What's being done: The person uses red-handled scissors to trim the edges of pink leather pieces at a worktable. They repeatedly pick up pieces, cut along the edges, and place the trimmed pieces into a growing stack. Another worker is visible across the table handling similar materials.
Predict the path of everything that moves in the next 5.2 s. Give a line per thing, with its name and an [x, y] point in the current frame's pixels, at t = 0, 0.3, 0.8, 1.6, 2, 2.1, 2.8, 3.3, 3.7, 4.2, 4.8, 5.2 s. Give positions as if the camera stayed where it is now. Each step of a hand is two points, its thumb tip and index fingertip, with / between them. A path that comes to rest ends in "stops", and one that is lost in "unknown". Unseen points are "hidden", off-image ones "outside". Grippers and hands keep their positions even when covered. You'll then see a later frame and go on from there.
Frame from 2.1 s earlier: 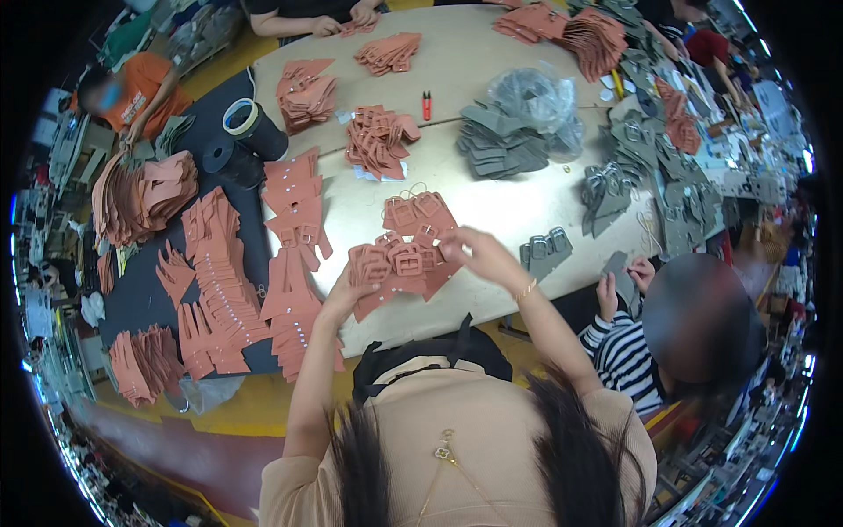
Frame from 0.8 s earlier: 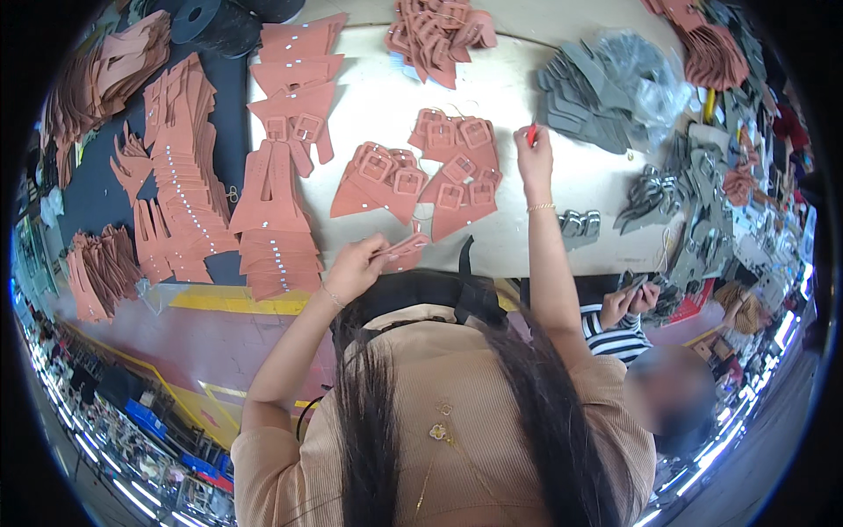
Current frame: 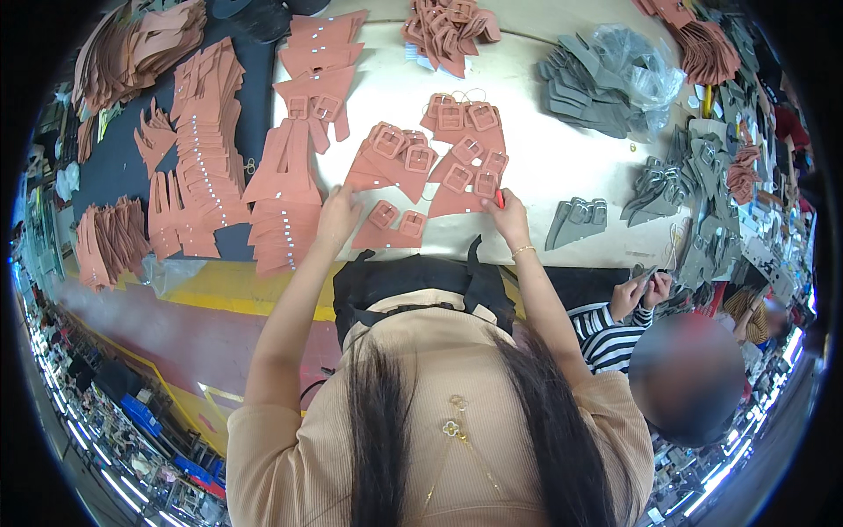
red-handled scissors: [499, 199] [505, 207] [521, 213] [510, 196] [468, 229] [460, 229] [516, 199] [492, 231] [481, 239] [540, 246] [509, 176] [511, 177]
pink leather piece with buckles: [464, 191] [474, 202] [469, 205] [469, 204] [429, 233] [391, 235] hidden hidden hidden hidden hidden hidden
pink leather piece with buckles: [395, 161] [398, 161] [381, 167] [391, 228] [305, 214] [329, 200] [388, 229] stops
pink leather piece with buckles: [466, 157] [466, 157] [466, 157] [466, 157] [466, 157] [466, 157] [479, 183] [475, 231] [465, 242] [514, 243] [466, 164] [471, 169]
pink leather piece with buckles: hidden hidden hidden [396, 157] [396, 157] [396, 157] [396, 157] [400, 156] [376, 161] [426, 184] [350, 188] [335, 199]
left hand: [361, 204]/[353, 190] [383, 163]/[367, 143] [379, 180]/[374, 172] [365, 234]/[364, 230] [304, 220]/[300, 213] [321, 208]/[317, 200] [362, 164]/[347, 149] [378, 161]/[366, 155] [360, 156]/[357, 160] [411, 177]/[407, 172] [324, 191]/[319, 186] [311, 203]/[306, 198]
right hand: [484, 201]/[495, 202] [486, 206]/[494, 210] [507, 212]/[509, 212] [491, 193]/[505, 198] [445, 228]/[460, 221] [441, 226]/[455, 211] [497, 197]/[516, 198] [478, 231]/[481, 228] [469, 241]/[477, 236] [523, 241]/[532, 243] [492, 176]/[504, 181] [492, 177]/[503, 180]

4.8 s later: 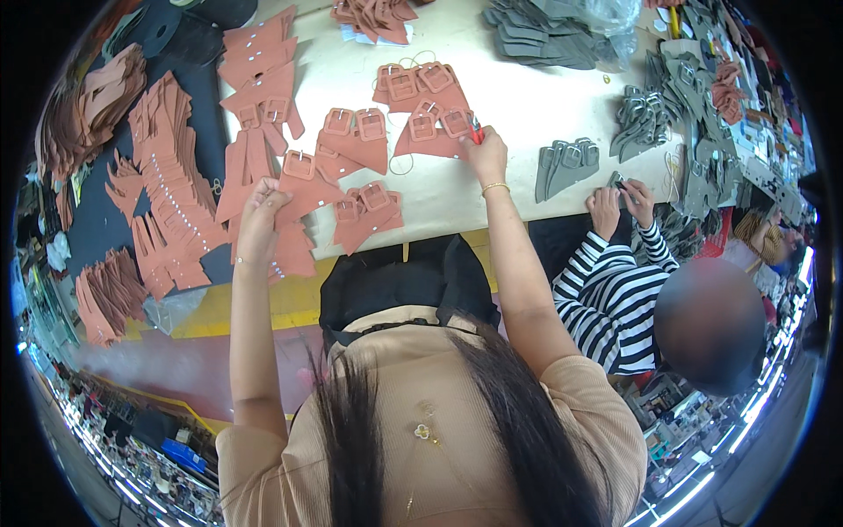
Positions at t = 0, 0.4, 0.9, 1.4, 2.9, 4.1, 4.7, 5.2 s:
red-handled scissors: [477, 132] [483, 129] [428, 188] [528, 123] [473, 191] [341, 147] [345, 149] [348, 151]
pink leather piece with buckles: [435, 132] [438, 135] [409, 197] hidden [369, 213] stops
pink leather piece with buckles: [310, 182] [299, 197] [288, 202] [377, 178] [435, 113] stops
left hand: [287, 192]/[281, 188] [277, 207]/[271, 204] [267, 213]/[261, 210] [353, 184]/[344, 177] [383, 99]/[368, 82] [343, 160]/[333, 165] [339, 162]/[341, 161] [340, 169]/[337, 168]
right hand: [463, 137]/[477, 140] [461, 137]/[473, 137] [412, 199]/[430, 195] [511, 118]/[515, 121] [459, 190]/[459, 191] [354, 155]/[347, 142] stops

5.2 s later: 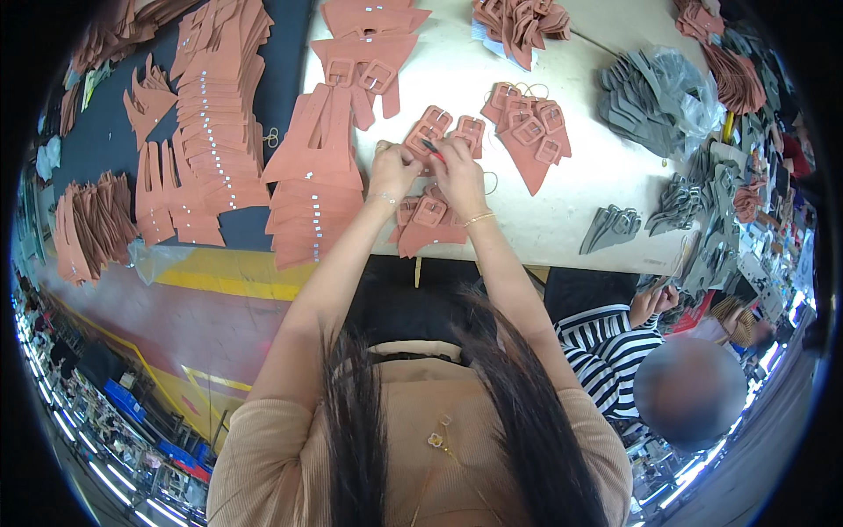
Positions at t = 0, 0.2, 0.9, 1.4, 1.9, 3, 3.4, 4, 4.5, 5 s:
red-handled scissors: [433, 150] [472, 157] [490, 179] [461, 154] [458, 153] [494, 164] [495, 151] [460, 113] [520, 157] [478, 174]
small stack of pink buckled leather pieces: [443, 137] [443, 143] [436, 143] [437, 142] [436, 141] [440, 139] [446, 133] [435, 131] [447, 131] [452, 167]
left hand: [413, 164]/[409, 162] [416, 164]/[406, 162] [407, 179]/[404, 174] [442, 166]/[433, 148] [443, 168]/[434, 145] [419, 135]/[400, 111] [412, 151]/[394, 128] [426, 143]/[401, 124] [431, 142]/[407, 130] [455, 154]/[453, 155]
right hand: [437, 158]/[438, 141] [465, 161]/[475, 140] [488, 185]/[494, 167] [472, 166]/[469, 151] [476, 167]/[467, 149] [489, 162]/[494, 155] [493, 148]/[494, 132] [455, 122]/[465, 114] [507, 150]/[516, 146] [469, 181]/[470, 152]

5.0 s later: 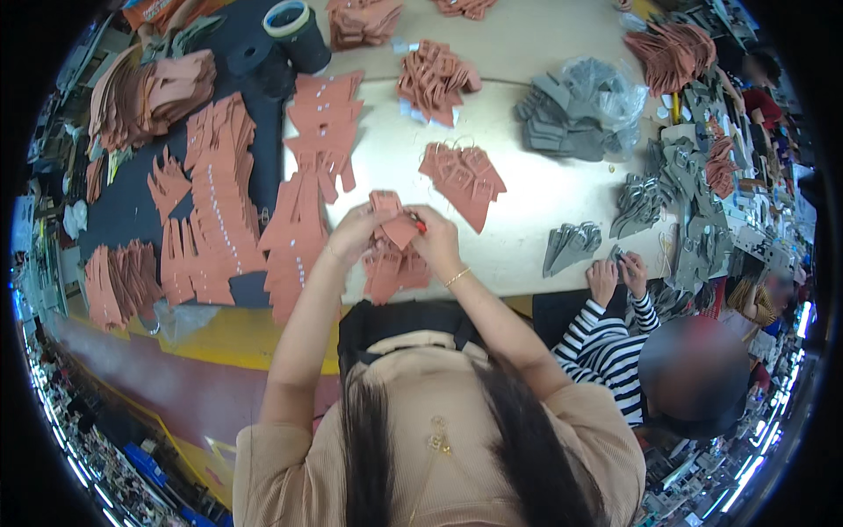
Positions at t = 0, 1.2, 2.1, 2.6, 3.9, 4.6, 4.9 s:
red-handled scissors: [418, 223] [460, 253] [455, 232] [443, 235] [429, 262] [426, 270] [433, 266]
pink leather piece with buckles: hidden hidden [418, 253] [406, 243] [419, 283] [432, 285] [433, 286]
pink leather piece with buckles: [395, 273] [374, 236] hidden hidden hidden hidden hidden
small stack of pink buckled leather pieces: [393, 220] [379, 231] [397, 233] hidden hidden hidden hidden
left hand: [392, 210]/[393, 211] [380, 258]/[365, 243] [394, 270]/[385, 257] [389, 251]/[389, 219] [395, 294]/[397, 233] [404, 301]/[410, 241] [409, 302]/[414, 239]
right hand: [412, 230]/[407, 206] [446, 253]/[443, 257] [447, 233]/[456, 227] [430, 243]/[433, 219] [441, 280]/[438, 246] [445, 285]/[436, 256] [445, 280]/[443, 254]

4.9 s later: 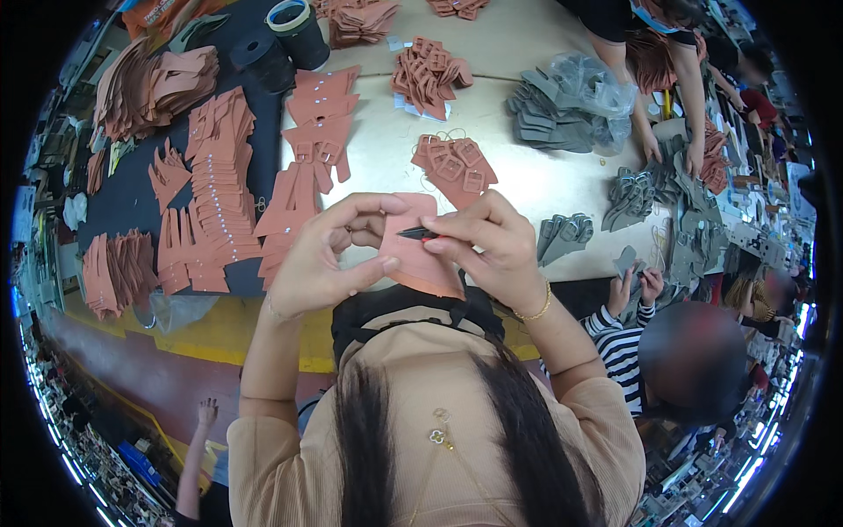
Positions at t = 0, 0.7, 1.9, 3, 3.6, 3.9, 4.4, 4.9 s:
red-handled scissors: [419, 233] [420, 239] [469, 211] [426, 211] [442, 208] [482, 159] [468, 198] [437, 228]
pink leather piece with buckles: [419, 250] [400, 248] [383, 230] [350, 212] [364, 199] [369, 180] [381, 153] [381, 153]
left hand: [395, 266]/[400, 206] [393, 272]/[394, 208] [340, 217]/[347, 160] [386, 228]/[383, 198] [383, 219]/[374, 184] [374, 177]/[365, 158] [389, 234]/[375, 222] [384, 235]/[381, 224]
right hand: [431, 248]/[429, 220] [431, 257]/[430, 219] [434, 220]/[429, 214] [430, 228]/[443, 205] [437, 218]/[451, 193] [479, 172]/[485, 163] [458, 197]/[465, 191] [425, 237]/[433, 218]

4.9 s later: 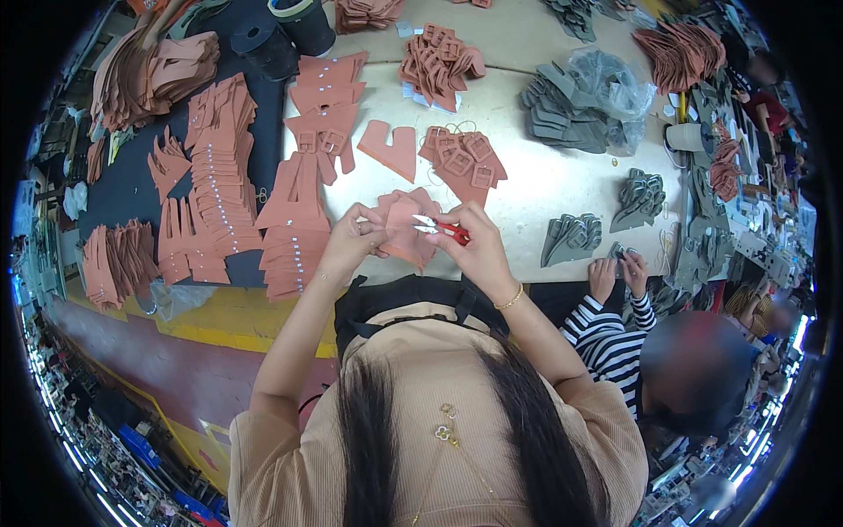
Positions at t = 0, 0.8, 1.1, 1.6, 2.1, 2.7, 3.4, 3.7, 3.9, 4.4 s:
red-handled scissors: [444, 229] [429, 247] [436, 245] [467, 224] [446, 234] [441, 230] [477, 202] [482, 206] [468, 207] [455, 235]
pink leather piece with buckles: [408, 232] [408, 257] [408, 257] [392, 247] [380, 234] [380, 236] [383, 162] [390, 141] stops
pink leather piece with buckles: hidden hidden hidden hidden hidden hidden hidden [412, 224] [415, 224] [429, 247]
left hand: [389, 232]/[385, 220] [393, 259]/[393, 209] [390, 258]/[391, 202] [343, 218]/[366, 177] [378, 234]/[373, 200] [386, 246]/[384, 212] [387, 166]/[382, 149] [393, 193]/[377, 189] [400, 217]/[388, 208] [403, 225]/[399, 200]
right hand: [431, 238]/[440, 219] [428, 261]/[433, 237] [432, 255]/[437, 234] [438, 232]/[436, 233] [433, 243]/[453, 217] [435, 244]/[451, 224] [471, 209]/[478, 196] [472, 213]/[480, 200] [463, 213]/[470, 202] [446, 242]/[455, 222]

